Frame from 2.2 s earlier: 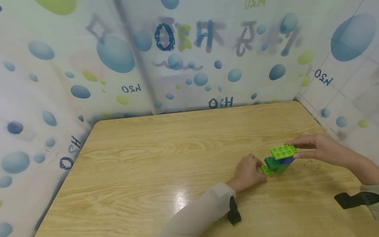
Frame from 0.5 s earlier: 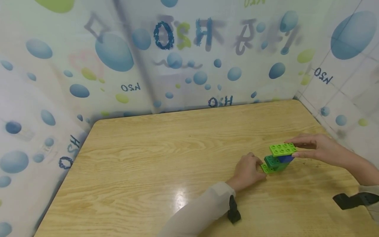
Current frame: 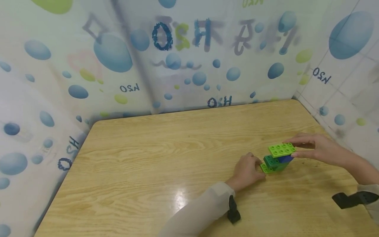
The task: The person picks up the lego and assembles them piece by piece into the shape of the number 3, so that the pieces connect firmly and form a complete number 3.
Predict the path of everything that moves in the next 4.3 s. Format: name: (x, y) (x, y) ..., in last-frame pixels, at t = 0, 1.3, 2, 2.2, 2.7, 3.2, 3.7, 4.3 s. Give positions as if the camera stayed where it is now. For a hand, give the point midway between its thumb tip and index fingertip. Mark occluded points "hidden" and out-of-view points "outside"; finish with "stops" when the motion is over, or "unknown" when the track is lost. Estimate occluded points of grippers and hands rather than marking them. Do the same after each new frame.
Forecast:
right hand: (285, 148) (285, 148) (286, 150) (286, 150) (285, 151) (286, 149) (289, 151) (289, 163)

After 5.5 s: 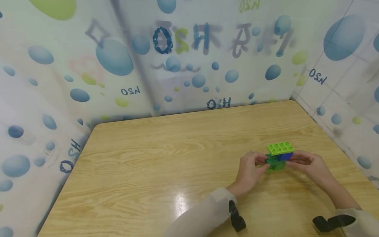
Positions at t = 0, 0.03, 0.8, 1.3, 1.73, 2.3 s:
lime green flat lego plate: (280, 148) (280, 148) (270, 136) (263, 131) (257, 133) (255, 136)
green and blue lego stack: (277, 161) (277, 161) (273, 154) (270, 149) (266, 148) (264, 149)
left hand: (266, 162) (266, 162) (261, 152) (257, 148) (254, 148) (252, 149)
right hand: (284, 161) (284, 161) (279, 151) (275, 147) (270, 146) (268, 146)

